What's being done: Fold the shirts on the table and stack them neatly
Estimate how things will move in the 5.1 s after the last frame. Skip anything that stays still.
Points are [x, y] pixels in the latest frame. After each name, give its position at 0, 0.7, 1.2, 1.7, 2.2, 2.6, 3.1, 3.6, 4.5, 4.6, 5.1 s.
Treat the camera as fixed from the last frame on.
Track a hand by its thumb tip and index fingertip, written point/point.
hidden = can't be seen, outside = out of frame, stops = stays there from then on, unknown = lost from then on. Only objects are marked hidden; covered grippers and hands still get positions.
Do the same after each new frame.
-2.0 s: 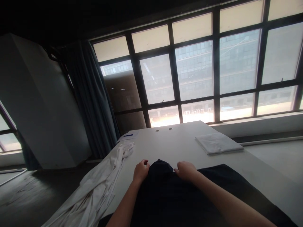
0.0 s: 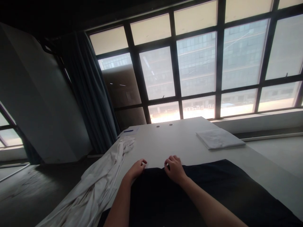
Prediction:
left hand: [147, 166]/[147, 164] [147, 168]/[146, 169] [148, 173]/[145, 174] [146, 174]/[144, 176] [144, 173]/[143, 173] [144, 173]/[143, 170] [161, 167]/[161, 166] [167, 170]/[165, 171] [168, 170]/[164, 172] [169, 170]/[163, 172] [147, 175]/[145, 172]
right hand: [166, 166]/[165, 166] [162, 181]/[161, 183] [163, 166]/[165, 173] [171, 165]/[169, 164] [170, 166]/[168, 165] [170, 165]/[169, 165] [171, 167]/[168, 163] [170, 167]/[169, 165] [210, 163]/[216, 164] [216, 163]/[222, 163] [228, 166]/[233, 165]

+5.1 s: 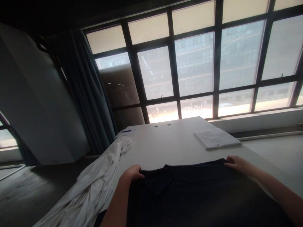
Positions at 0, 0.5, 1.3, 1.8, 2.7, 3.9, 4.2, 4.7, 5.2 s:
dark navy shirt: [192, 195] [190, 195] [189, 189] [188, 191] [193, 196] stops
left hand: [144, 176]/[141, 172] [142, 173]/[141, 172] [144, 158]/[143, 160] [141, 167]/[141, 169] [165, 182]/[168, 179] [168, 187]/[171, 181] [170, 191]/[175, 181] stops
right hand: [224, 165]/[229, 165] [224, 165]/[226, 162] [224, 150]/[222, 147] unknown

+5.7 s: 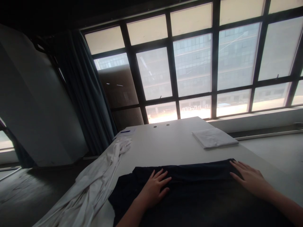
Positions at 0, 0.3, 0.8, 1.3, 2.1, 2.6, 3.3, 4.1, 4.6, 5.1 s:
left hand: [168, 190]/[172, 178] [169, 190]/[170, 174] [169, 189]/[168, 173] [157, 180]/[154, 168] [156, 180]/[162, 175] [179, 199]/[182, 193] [174, 193]/[175, 187] [175, 195]/[171, 175] unknown
right hand: [231, 174]/[231, 163] [231, 173]/[231, 162] [229, 175]/[223, 164] [228, 176]/[224, 165] [229, 175]/[226, 164] [230, 175]/[225, 165] [219, 180]/[224, 183] [223, 180]/[219, 166] [239, 172]/[232, 164] [224, 183]/[212, 173]

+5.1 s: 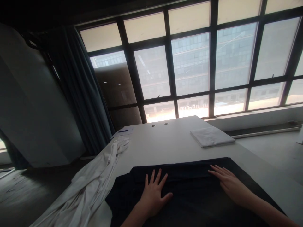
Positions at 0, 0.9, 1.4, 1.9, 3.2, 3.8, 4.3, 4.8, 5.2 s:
dark navy shirt: [189, 194] [189, 194] [189, 194] [189, 194] [189, 194] [189, 194] [187, 191] [187, 189] [195, 184]
left hand: [172, 195]/[168, 174] [171, 193]/[170, 177] [171, 193]/[170, 177] [171, 194]/[170, 176] [150, 179]/[144, 167] [142, 178]/[135, 168] [122, 180]/[119, 181] [120, 184]/[119, 182] [139, 166]/[141, 164]
right hand: [221, 181]/[209, 171] [228, 168]/[227, 161] [228, 168]/[226, 161] [228, 168]/[228, 161] [217, 159]/[220, 153] [187, 179]/[185, 166] [187, 182]/[184, 170] [159, 206]/[157, 176] [163, 183]/[161, 173]

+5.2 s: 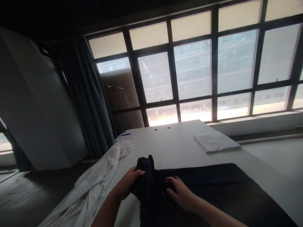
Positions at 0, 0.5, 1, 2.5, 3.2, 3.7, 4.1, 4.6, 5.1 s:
dark navy shirt: [201, 192] [209, 197] [212, 197] [218, 199] [216, 197] [217, 195] [213, 192] [207, 191] [206, 190]
left hand: [144, 171]/[145, 169] [167, 181]/[168, 177] [163, 186]/[163, 171] [166, 179]/[163, 186] [160, 176]/[160, 181] [173, 197]/[174, 183] [168, 194]/[164, 173] [171, 207]/[169, 194] [160, 214]/[173, 206]
right hand: [167, 190]/[165, 179] [178, 170]/[177, 169] [181, 173]/[180, 170] [179, 178]/[185, 184] [178, 171]/[181, 178] [180, 173]/[181, 172] [173, 203]/[175, 194] [176, 216]/[170, 206] [185, 211]/[176, 205]

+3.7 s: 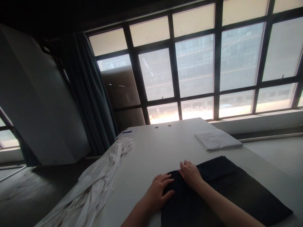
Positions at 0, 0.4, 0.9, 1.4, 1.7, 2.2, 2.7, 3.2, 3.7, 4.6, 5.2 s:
dark navy shirt: [216, 191] [213, 188] [207, 187] [206, 186] [207, 187] [207, 187] [207, 188] [207, 188] [207, 188] [206, 190] [207, 191]
left hand: [173, 192]/[174, 179] [168, 190]/[165, 169] [171, 202]/[169, 190] [161, 208]/[173, 201] [162, 218]/[174, 206] [162, 226]/[161, 226] outside/[162, 213] outside/[163, 218] [167, 223]/[163, 225] [155, 164]/[156, 165] [160, 167]/[162, 166]
right hand: [181, 170]/[181, 169] [173, 198]/[175, 190] [176, 210]/[170, 201] [185, 206]/[176, 200] [193, 215]/[188, 213] [199, 225]/[194, 219] outside/[189, 221] outside/[188, 226] outside outside/[151, 215] outside/[160, 225]

